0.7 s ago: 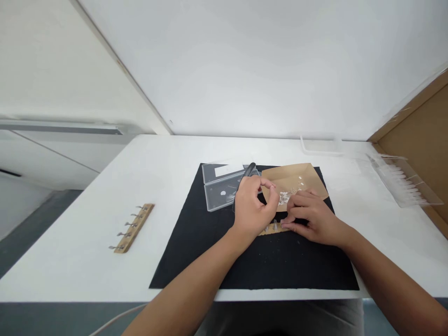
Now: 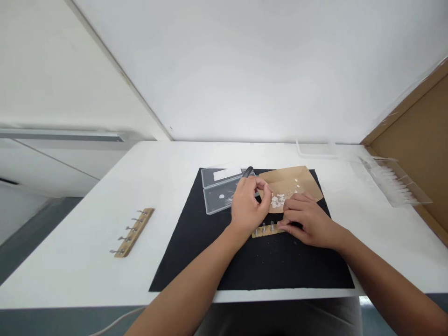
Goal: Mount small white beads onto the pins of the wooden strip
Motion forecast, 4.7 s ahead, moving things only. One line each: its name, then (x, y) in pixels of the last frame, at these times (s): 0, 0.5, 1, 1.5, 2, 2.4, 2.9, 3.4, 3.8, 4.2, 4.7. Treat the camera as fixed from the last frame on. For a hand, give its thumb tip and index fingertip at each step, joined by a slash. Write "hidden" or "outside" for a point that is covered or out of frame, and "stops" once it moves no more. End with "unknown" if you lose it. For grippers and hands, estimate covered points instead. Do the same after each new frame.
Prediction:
clear nail tip: hidden hidden hidden hidden (326, 191) (327, 192) (319, 194) (305, 198) (294, 204) stops
left hand: (265, 187)/(267, 191) (254, 183)/(260, 169) (254, 184)/(257, 178) (256, 184)/(258, 180) (256, 185)/(258, 180) (257, 186)/(259, 181) (258, 187)/(261, 181) (294, 209)/(294, 202) (296, 210)/(294, 205) stops
right hand: (281, 226)/(286, 228) (349, 171)/(342, 164) (340, 185)/(338, 184) (332, 191)/(335, 190) (330, 190)/(332, 193) (332, 191)/(334, 195) (335, 192)/(337, 196) (310, 198)/(310, 198) (296, 205)/(297, 210) (296, 208)/(296, 207) (298, 212)/(298, 210)

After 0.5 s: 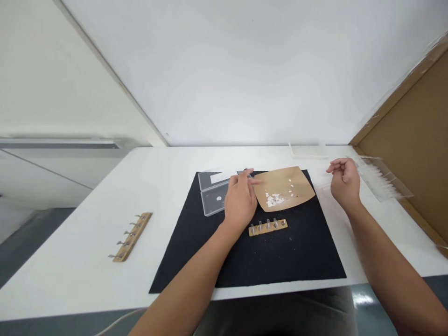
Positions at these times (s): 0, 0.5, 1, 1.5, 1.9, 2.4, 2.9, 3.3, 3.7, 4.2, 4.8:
clear nail tip: hidden hidden hidden (319, 190) (320, 191) (311, 193) (297, 196) (287, 202) (287, 203) (287, 205) (289, 207)
left hand: (249, 184)/(255, 171) (250, 185)/(252, 180) (251, 185)/(253, 181) (252, 186)/(253, 181) (253, 187)/(254, 182) (254, 188)/(256, 182) (287, 206)/(287, 200) (289, 207)/(287, 202) (286, 205)/(288, 204) (286, 205)/(287, 205) (289, 213)/(289, 211)
right hand: (337, 170)/(331, 164) (331, 184)/(329, 183) (324, 190)/(327, 189) (322, 189)/(324, 191) (323, 190)/(326, 193) (326, 191)/(329, 195) (302, 195)/(301, 196) (289, 202)/(290, 207) (289, 206)/(289, 205) (291, 209)/(291, 208) (294, 208)/(294, 208)

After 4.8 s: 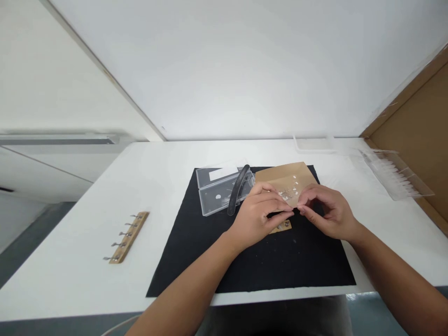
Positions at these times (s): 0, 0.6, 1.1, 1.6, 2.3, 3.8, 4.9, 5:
clear nail tip: (295, 208) (291, 218) (290, 219) (290, 220) (290, 221) hidden (290, 223) (290, 222)
left hand: (295, 215)/(294, 213) (295, 234)/(288, 222) (288, 224)/(287, 222) (287, 222)/(290, 218) (290, 224)/(287, 220) (287, 223)/(287, 220) stops
right hand: (301, 210)/(301, 209) (297, 220)/(297, 220) (297, 222)/(298, 223) (299, 219)/(300, 219) (296, 224)/(294, 225) (296, 222)/(291, 222) (298, 223)/(296, 228) (299, 222)/(297, 227)

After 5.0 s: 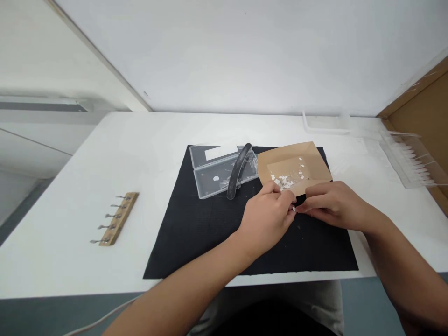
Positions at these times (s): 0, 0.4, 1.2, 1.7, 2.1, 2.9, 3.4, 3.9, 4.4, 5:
clear nail tip: (294, 208) hidden hidden hidden hidden hidden (299, 203) (295, 202) (298, 202) (302, 201)
left hand: (289, 208)/(292, 205) (296, 208)/(293, 214) (295, 211)/(295, 213) (296, 209)/(292, 213) (296, 210)/(290, 213) (296, 212)/(293, 215) (298, 202)/(297, 203) (292, 203)/(294, 204) (292, 206)/(292, 209) (300, 200)/(300, 201)
right hand: (305, 208)/(301, 213) (310, 200)/(308, 197) (312, 199)/(308, 196) (311, 200)/(307, 197) (311, 200)/(306, 197) (310, 200)/(306, 198) (303, 210)/(302, 206) (299, 212)/(298, 206) (297, 211)/(302, 208) (301, 207)/(302, 208)

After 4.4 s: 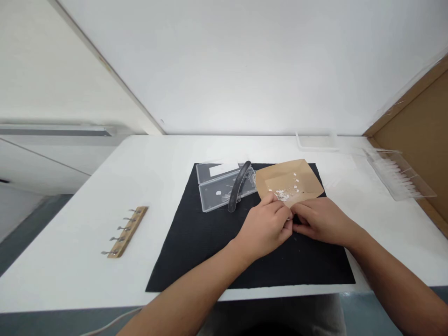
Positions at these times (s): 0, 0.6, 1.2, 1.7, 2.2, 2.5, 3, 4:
clear nail tip: (293, 214) (295, 212) (296, 205) (297, 210) (294, 211) (295, 209) (296, 206) (289, 213)
left hand: (288, 218)/(288, 221) (294, 211)/(293, 212) (295, 209)/(298, 204) (294, 212)/(298, 212) (293, 215)/(294, 212) (295, 211)/(293, 211) (293, 210)/(300, 207) (287, 215)/(283, 222)
right hand: (293, 224)/(299, 221) (296, 218)/(297, 220) (300, 211)/(306, 226) (302, 214)/(311, 233) (300, 214)/(301, 227) (296, 217)/(297, 219) (300, 210)/(296, 213) (292, 215)/(294, 219)

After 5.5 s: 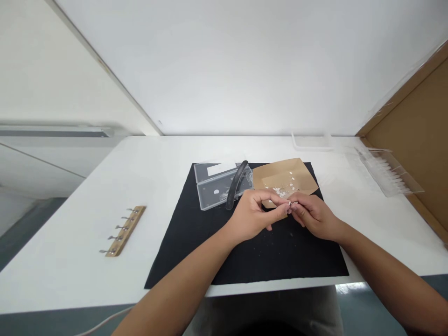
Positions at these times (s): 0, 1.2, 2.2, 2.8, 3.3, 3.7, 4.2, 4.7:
left hand: (292, 209)/(290, 208) (289, 205)/(293, 202) (285, 205)/(282, 211) (281, 212)/(279, 215) (285, 213)/(282, 215) (286, 214)/(284, 215) (286, 213)/(285, 216) (289, 215)/(289, 214)
right hand: (290, 205)/(290, 215) (293, 203)/(293, 218) (290, 204)/(300, 223) (289, 206)/(301, 225) (293, 204)/(307, 223) (294, 204)/(308, 223) (291, 208)/(298, 224) (294, 212)/(292, 216)

